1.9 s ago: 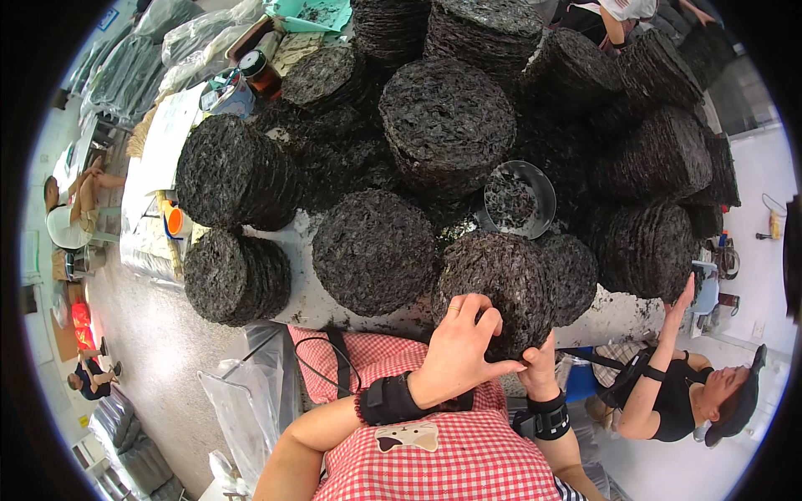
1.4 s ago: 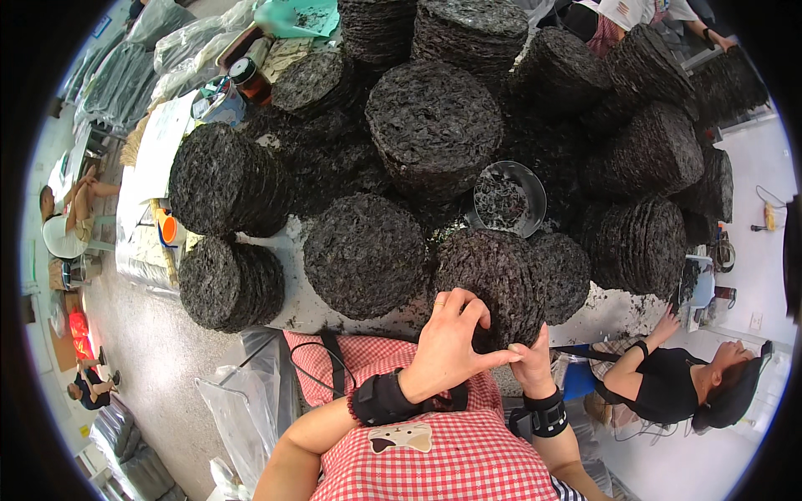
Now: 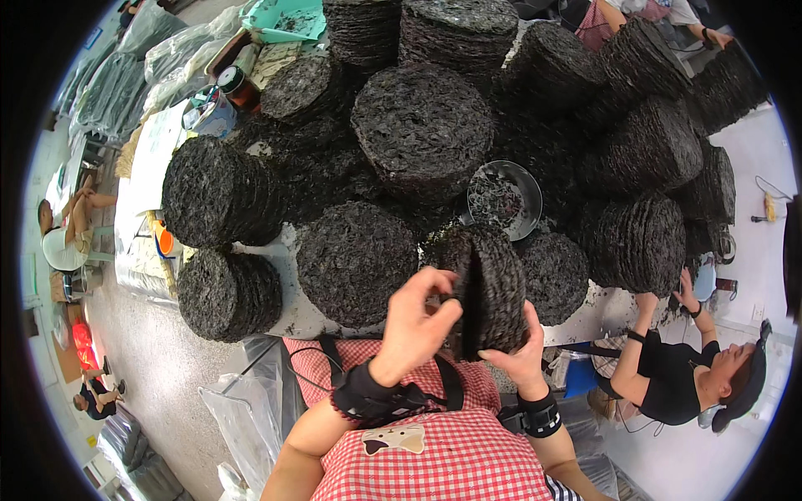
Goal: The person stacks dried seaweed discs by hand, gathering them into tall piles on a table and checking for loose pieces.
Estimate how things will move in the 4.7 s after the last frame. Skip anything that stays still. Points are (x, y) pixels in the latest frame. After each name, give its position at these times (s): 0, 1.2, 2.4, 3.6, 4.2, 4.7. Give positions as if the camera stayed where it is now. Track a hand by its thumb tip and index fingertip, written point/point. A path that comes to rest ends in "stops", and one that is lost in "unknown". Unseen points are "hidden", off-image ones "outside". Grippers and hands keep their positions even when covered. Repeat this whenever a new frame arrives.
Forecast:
stack of dried seaweed discs: (491, 292) (481, 296) (491, 294) (468, 299) (468, 301) (495, 303)
dried seaweed disc: (449, 282) (360, 262) stops
left hand: (452, 303)/(445, 293) (300, 245)/(297, 236) (437, 308)/(433, 295) (320, 234)/(318, 230) (316, 232)/(322, 236) (501, 211)/(501, 214)
right hand: (479, 354)/(511, 295) (534, 331)/(523, 298) (529, 331)/(527, 296) (504, 330)/(504, 298) (501, 330)/(501, 298) (523, 332)/(525, 306)

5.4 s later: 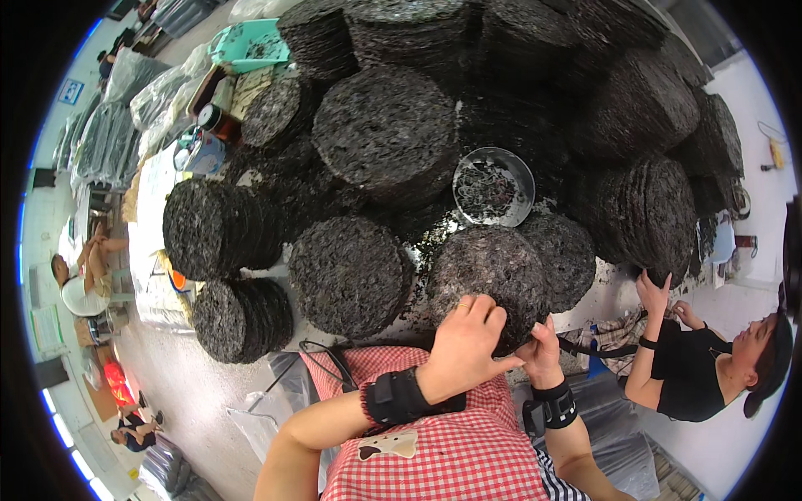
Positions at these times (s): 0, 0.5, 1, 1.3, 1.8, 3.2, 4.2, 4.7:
dried seaweed disc: hidden hidden hidden hidden (468, 285) (337, 276) (337, 276) hidden
left hand: (516, 351)/(498, 324) (297, 308)/(299, 305) (310, 317)/(303, 325) (410, 337)/(400, 328) (459, 353)/(449, 330) (380, 318)/(369, 316) (314, 295)/(315, 287) (292, 298)/(286, 298)
right hand: (531, 326)/(526, 297) (546, 322)/(533, 297) (545, 324)/(530, 300) (530, 329)/(525, 295) (525, 338)/(519, 295) (542, 321)/(526, 290) stops

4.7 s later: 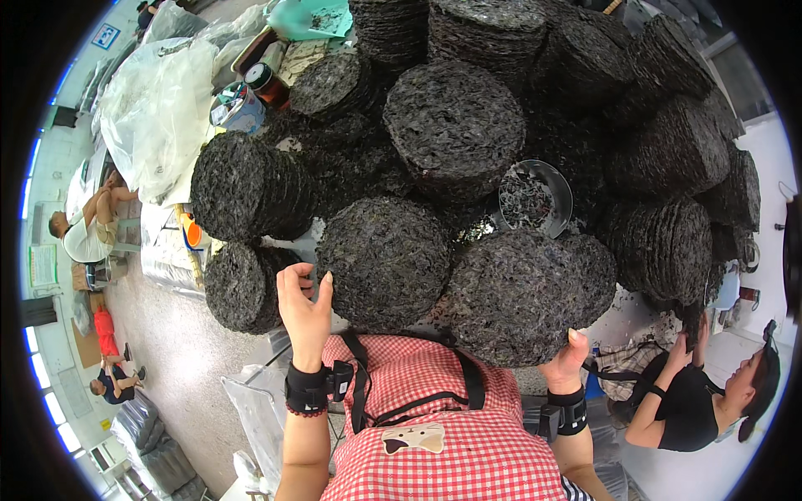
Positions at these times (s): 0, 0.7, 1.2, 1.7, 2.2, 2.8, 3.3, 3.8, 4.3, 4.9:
stack of dried seaweed discs: (516, 298) (510, 296) (512, 294) (533, 290) (520, 294) (515, 300) (501, 303) (495, 299) (543, 299) (542, 295)
dried seaweed disc: hidden hidden hidden (403, 256) (381, 263) stops
left hand: (325, 274)/(318, 273) (527, 367)/(517, 327) (525, 362)/(512, 327) (339, 279)/(348, 263) (318, 275)/(313, 264) (348, 225)/(347, 221) (347, 224)/(347, 218) (327, 224)/(330, 227) (524, 246)/(523, 249) (521, 244)/(519, 242)
right hand: (570, 333)/(554, 301) (532, 356)/(538, 307) (530, 354)/(536, 302) (588, 328)/(568, 295) (581, 328)/(559, 297) (568, 334)/(550, 300) (553, 333)/(538, 300) (546, 329)/(531, 298) (587, 323)/(568, 302) (585, 320)/(571, 301)

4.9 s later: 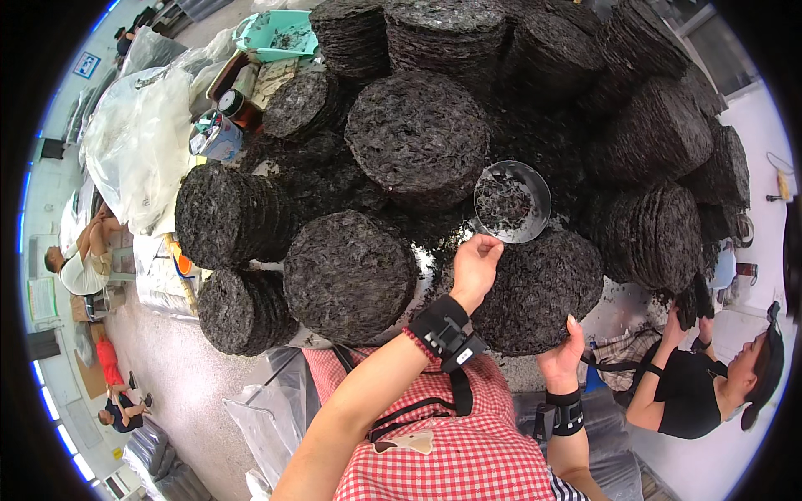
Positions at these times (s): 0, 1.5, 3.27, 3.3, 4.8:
stack of dried seaweed discs: (526, 297) (500, 297) (508, 300) (515, 306) hidden
left hand: (500, 247)/(499, 245) (293, 302)/(282, 295) (488, 360)/(486, 328) (479, 354)/(478, 323) (308, 310)/(291, 288)
right hand: (572, 318)/(557, 300) (567, 320)/(541, 293) (534, 348)/(526, 296) (539, 344)/(528, 296) (581, 295)/(586, 281)

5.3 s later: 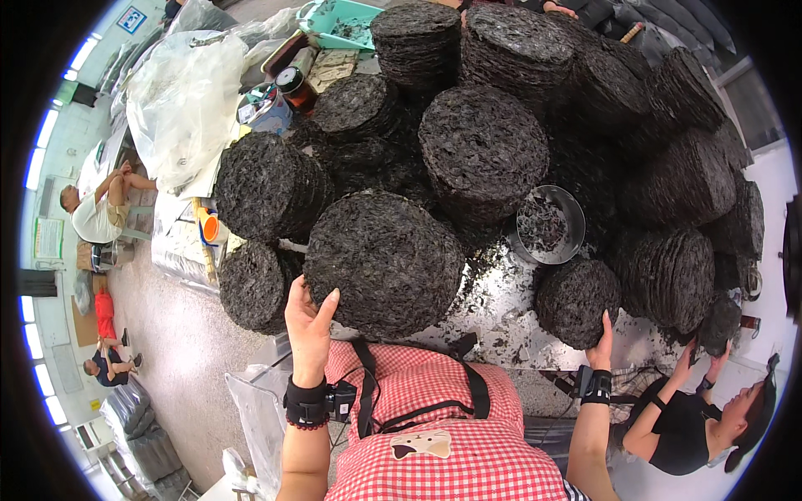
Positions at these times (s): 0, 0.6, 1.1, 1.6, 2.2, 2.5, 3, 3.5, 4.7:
stack of dried seaweed discs: (578, 302) (562, 320) (536, 355) (535, 369) (554, 380) (555, 368) (523, 415) (500, 462) outside
left hand: (333, 292)/(320, 271) (338, 295)/(308, 270) (486, 418)/(479, 328) (522, 412)/(523, 341) (510, 397)/(538, 357) (500, 369)/(517, 350) (490, 407)/(529, 379) (471, 437)/(548, 409) (490, 411)/(531, 387)
right hand: (607, 315)/(595, 307) (587, 346)/(574, 333) (569, 349)/(547, 329) (596, 354)/(563, 321) (569, 381)/(550, 339) (567, 380)/(554, 342) (569, 386)/(555, 343) (569, 424)/(558, 376) (499, 426)/(524, 385)

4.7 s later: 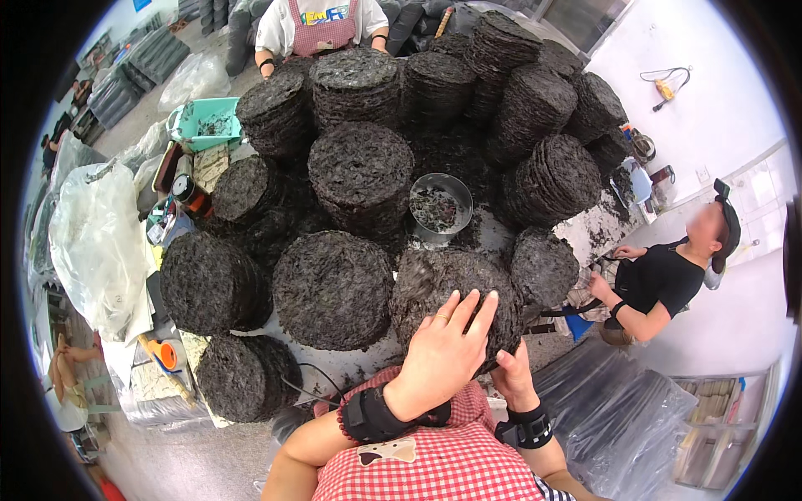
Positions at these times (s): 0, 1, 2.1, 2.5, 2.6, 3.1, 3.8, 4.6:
stack of dried seaweed discs: (457, 308) (451, 310) (467, 295) (480, 278) (489, 275) (508, 264) (468, 272) (455, 271)
left hand: (479, 340)/(492, 296) (280, 280)/(277, 274) (463, 291)/(465, 281) (454, 257)/(456, 255) (437, 241)/(439, 239) (437, 240)/(427, 230) (479, 317)/(460, 299) (495, 325)/(471, 300)
right hand: (497, 352)/(494, 318) (521, 329)/(494, 307) (525, 308)/(503, 288) (541, 287)/(517, 276) (551, 285)/(526, 275) (563, 275)/(538, 268) (534, 282)/(504, 275) (523, 305)/(499, 279)

